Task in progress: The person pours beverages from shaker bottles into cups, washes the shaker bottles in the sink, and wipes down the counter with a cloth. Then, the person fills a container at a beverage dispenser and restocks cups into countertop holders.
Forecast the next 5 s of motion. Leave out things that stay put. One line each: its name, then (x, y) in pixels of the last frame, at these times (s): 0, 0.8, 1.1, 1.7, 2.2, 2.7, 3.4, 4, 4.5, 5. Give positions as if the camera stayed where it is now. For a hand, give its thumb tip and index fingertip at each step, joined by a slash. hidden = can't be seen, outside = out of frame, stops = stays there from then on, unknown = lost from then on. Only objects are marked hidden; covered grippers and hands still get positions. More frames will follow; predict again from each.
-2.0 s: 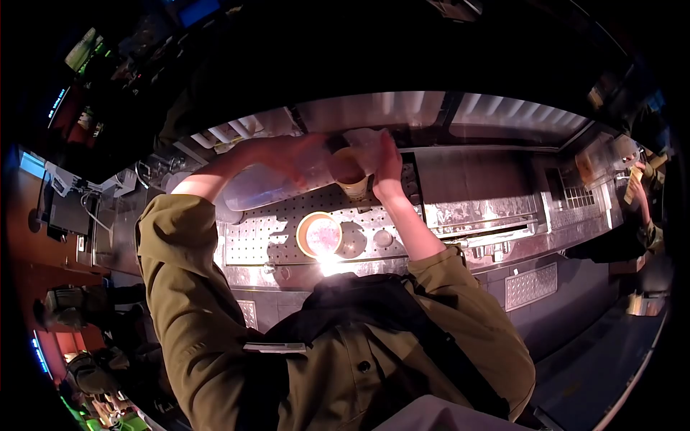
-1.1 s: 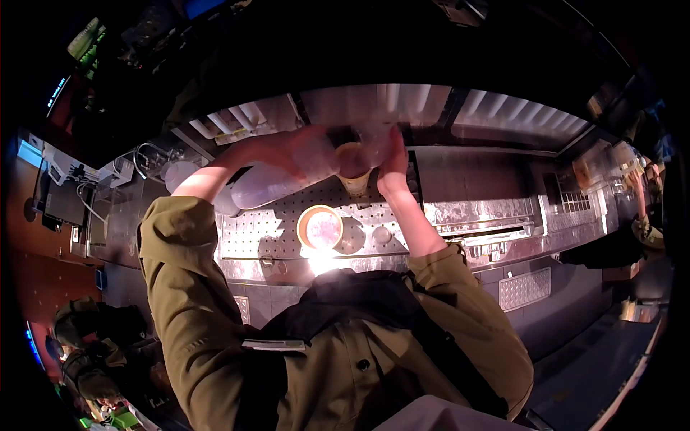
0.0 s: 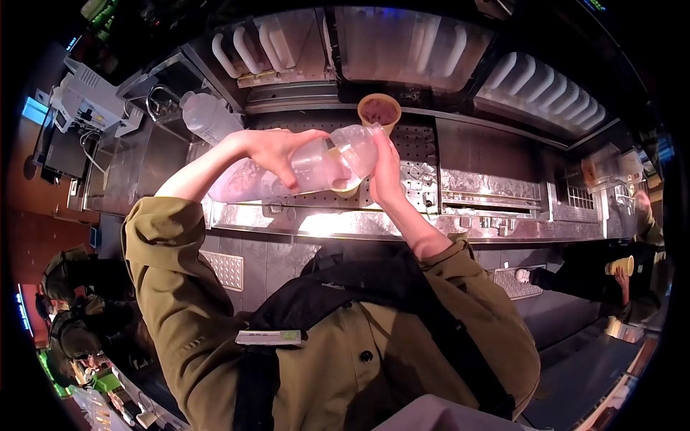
clear plastic shaker bottle: (275, 172) (287, 151) (309, 114) (311, 109) (314, 116) (289, 155) (280, 139) (282, 143) (284, 113) (285, 106)
clear domed shaker lid: (356, 149) (394, 117) (400, 102) (398, 101) (394, 97) (366, 161) (369, 161) (326, 113) (277, 79) (278, 72)
left hand: (293, 191)/(329, 134) (296, 158)/(326, 99) (336, 122)/(363, 76) (333, 114)/(359, 79) (315, 125)/(339, 71) (289, 178)/(340, 132) (294, 176)/(349, 128) (291, 166)/(306, 76) (291, 121)/(245, 91) (355, 205)/(319, 155)
right hand: (379, 132)/(367, 129) (426, 105)/(408, 100) (425, 93)/(416, 89) (423, 92)/(415, 88) (420, 91)/(411, 84) (395, 157)/(386, 146) (401, 160)/(391, 148) (341, 112)/(356, 94) (358, 111)/(395, 80) (365, 123)/(388, 81)

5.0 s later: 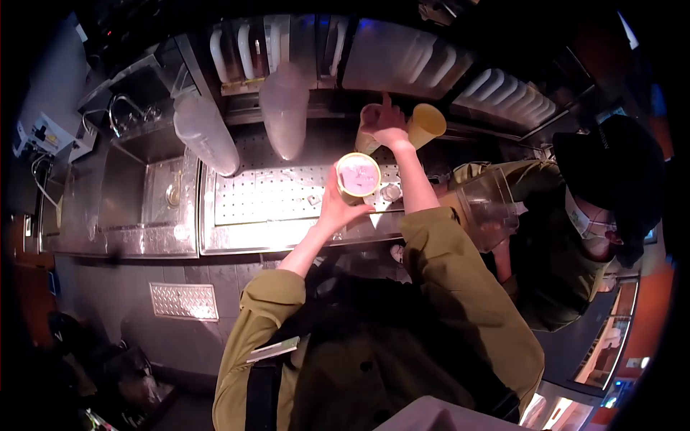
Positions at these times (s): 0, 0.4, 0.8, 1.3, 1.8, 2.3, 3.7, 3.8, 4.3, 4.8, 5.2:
clear plastic shaker bottle: (209, 138) (209, 138) (209, 138) (209, 138) (209, 138) (209, 138) (209, 138) (204, 133) (136, 176) (155, 172) (148, 171)
clear domed shaker lid: (192, 110) (192, 110) (192, 110) (192, 110) (192, 110) (192, 110) (192, 110) (191, 107) (142, 136) (152, 131) (138, 158)
yellow paper cup with pink drink: (357, 178) (356, 179) (274, 274) outside hidden hidden hidden hidden hidden hidden hidden
yellow paper cup with purple drink: (370, 128) (371, 134) (263, 250) outside hidden outside hidden hidden hidden hidden hidden
left hand: (372, 208)/(332, 163) (371, 195)/(321, 165) (304, 287)/(234, 278) outside unknown
right hand: (363, 131)/(385, 92) (368, 139)/(384, 94) (276, 234)/(237, 180) outside/(113, 425) unknown

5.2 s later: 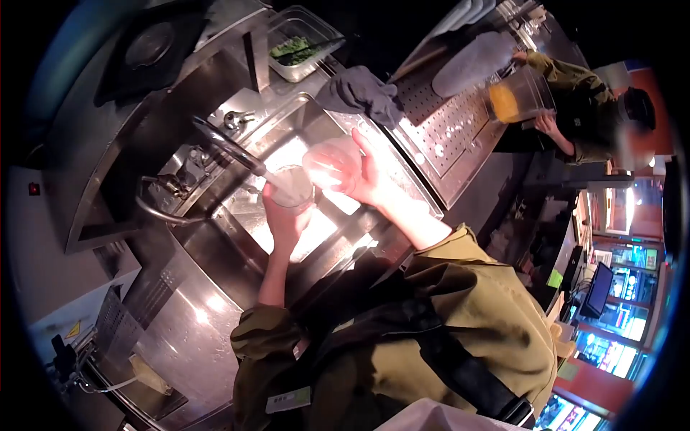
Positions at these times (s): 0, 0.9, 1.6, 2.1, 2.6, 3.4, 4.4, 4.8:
clear plastic shaker bottle: (290, 189) (296, 212) (281, 206) (249, 246) (263, 222) (280, 192) (288, 210) (287, 206)
clear domed shaker lid: (331, 165) (333, 183) (346, 171) (290, 211) (307, 207) hidden hidden (440, 101)
left hand: (314, 205)/(270, 180) (306, 188)/(295, 170) (292, 208)/(243, 201) (269, 248)/(217, 243) (288, 229)/(242, 217) (320, 191)/(271, 188) (309, 215)/(264, 209) (280, 205)/(257, 202)
right hand: (359, 130)/(325, 142) (376, 144)/(331, 146) (364, 149)/(344, 153) (299, 192)/(284, 193) (317, 196)/(325, 187) (413, 210)/(413, 190) (363, 145)/(369, 131) (432, 96)/(442, 85)

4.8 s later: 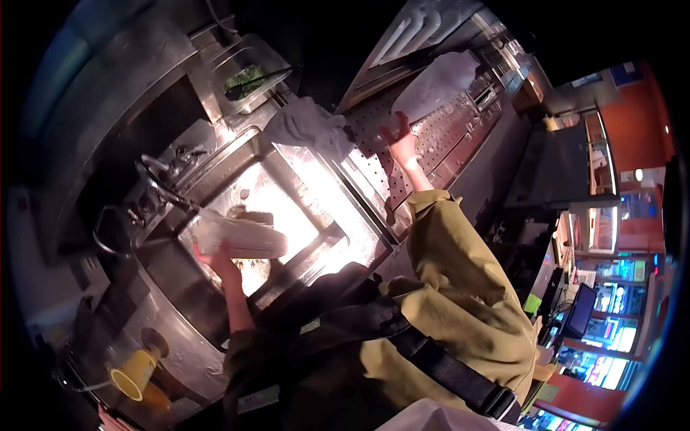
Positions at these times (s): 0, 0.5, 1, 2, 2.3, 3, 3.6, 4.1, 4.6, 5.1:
clear plastic shaker bottle: (429, 88) (429, 88) (429, 88) (429, 88) (429, 88) (464, 124) (250, 247) (242, 235) (246, 234) (230, 245)
clear domed shaker lid: (461, 67) (461, 67) (461, 67) (461, 67) (461, 67) (499, 116) (253, 254) (309, 197) (320, 195) (281, 197)
clear plastic shaker bottle: (239, 237) (253, 252) (251, 222) (402, 110) (380, 106) stops
clear domed shaker lid: (395, 131) (370, 130) (318, 183) (419, 95) (409, 79) stops
small clear shaker cap: hidden hidden hidden hidden hidden (510, 117) (269, 237) (306, 222) (331, 212) (309, 207)
left hand: (226, 239)/(209, 234) (233, 250)/(246, 235) (265, 234)/(230, 222) (419, 156)/(404, 146) (465, 129)/(449, 105) (475, 144)/(458, 107) (269, 255)/(241, 242) (264, 243)/(222, 222) (265, 245)/(221, 223) (228, 244)/(201, 234)
right hand: (385, 127)/(398, 115) (383, 127)/(397, 114) (326, 180)/(338, 156) (401, 116)/(443, 93) (433, 129)/(438, 120) (516, 112)/(509, 105) (275, 251)/(260, 221) (311, 189)/(310, 172) (332, 185)/(320, 182) (309, 187)/(298, 193)

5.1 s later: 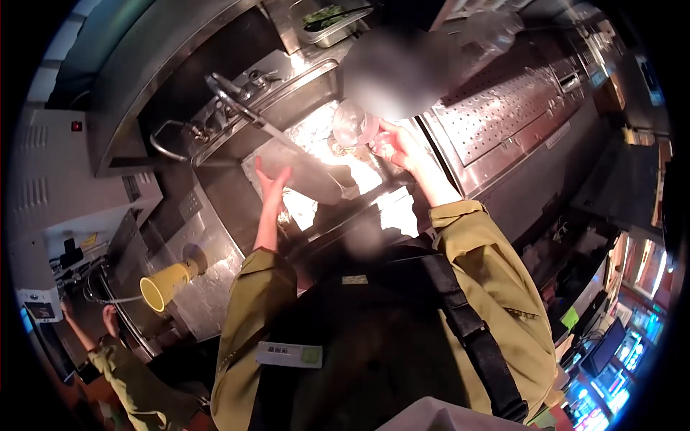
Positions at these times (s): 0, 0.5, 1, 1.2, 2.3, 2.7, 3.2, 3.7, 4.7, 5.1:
clear plastic shaker bottle: (293, 172) (274, 193) (302, 167) (310, 164) (253, 196) (259, 193) (262, 190) (299, 168) (507, 99) (507, 56)
clear domed shaker lid: (354, 125) (323, 137) (333, 127) (346, 119) (317, 171) (318, 175) (324, 186) (340, 151) (562, 82) (533, 37)
small clear shaker cap: (382, 143) (357, 149) (362, 149) (373, 145) (328, 183) hidden hidden hidden hidden hidden
left hand: (291, 169)/(264, 157) (263, 179)/(279, 171) (325, 174)/(299, 148) (330, 169)/(317, 145) (268, 204)/(225, 202) (277, 202)/(232, 197) (278, 201)/(236, 190) (304, 181)/(276, 160) (498, 91)/(513, 103) (490, 60)/(497, 57)
right hand: (384, 122)/(373, 127) (349, 122)/(340, 132) (362, 120)/(349, 127) (378, 124)/(365, 127) (329, 169)/(321, 172) (339, 166)/(332, 170) (347, 166)/(341, 173) (346, 145)/(345, 131) (578, 70)/(578, 60) (539, 37)/(552, 23)

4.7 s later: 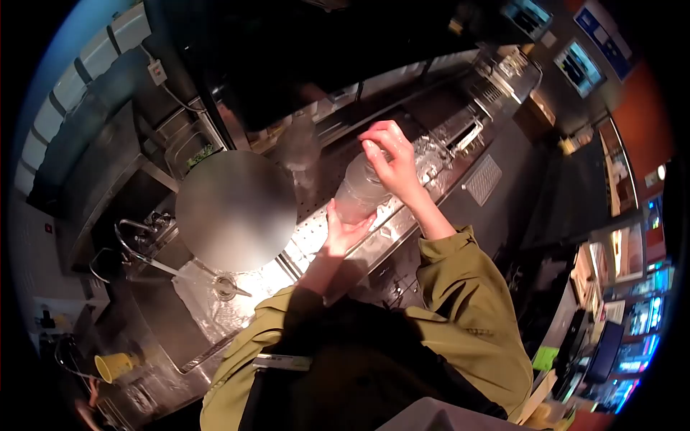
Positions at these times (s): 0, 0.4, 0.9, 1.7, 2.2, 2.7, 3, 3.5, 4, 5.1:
clear plastic shaker bottle: (358, 196) (354, 151) (342, 150) stops
clear domed shaker lid: (372, 167) (364, 122) (346, 121) stops
dark gray cloth: hidden hidden (231, 201) (475, 142) (445, 130) (417, 140) (381, 192) (267, 262) (252, 310) (215, 361)
left hand: (332, 197)/(359, 200) (344, 160)/(354, 153) (304, 280)/(309, 275) (437, 139)/(434, 126) (426, 138)/(422, 120) (396, 141)/(387, 124) (380, 192)/(384, 172) (267, 237)/(278, 223) (281, 271)/(269, 249) (222, 358)/(207, 363)
right hand: (365, 150)/(363, 137) (357, 123)/(367, 98) (241, 215)/(242, 197) (474, 173)/(477, 162) (428, 164)/(436, 146) (413, 160)/(409, 149) (372, 220)/(376, 203) (266, 273)/(263, 259) (274, 317)/(278, 289) (253, 358)/(232, 356)

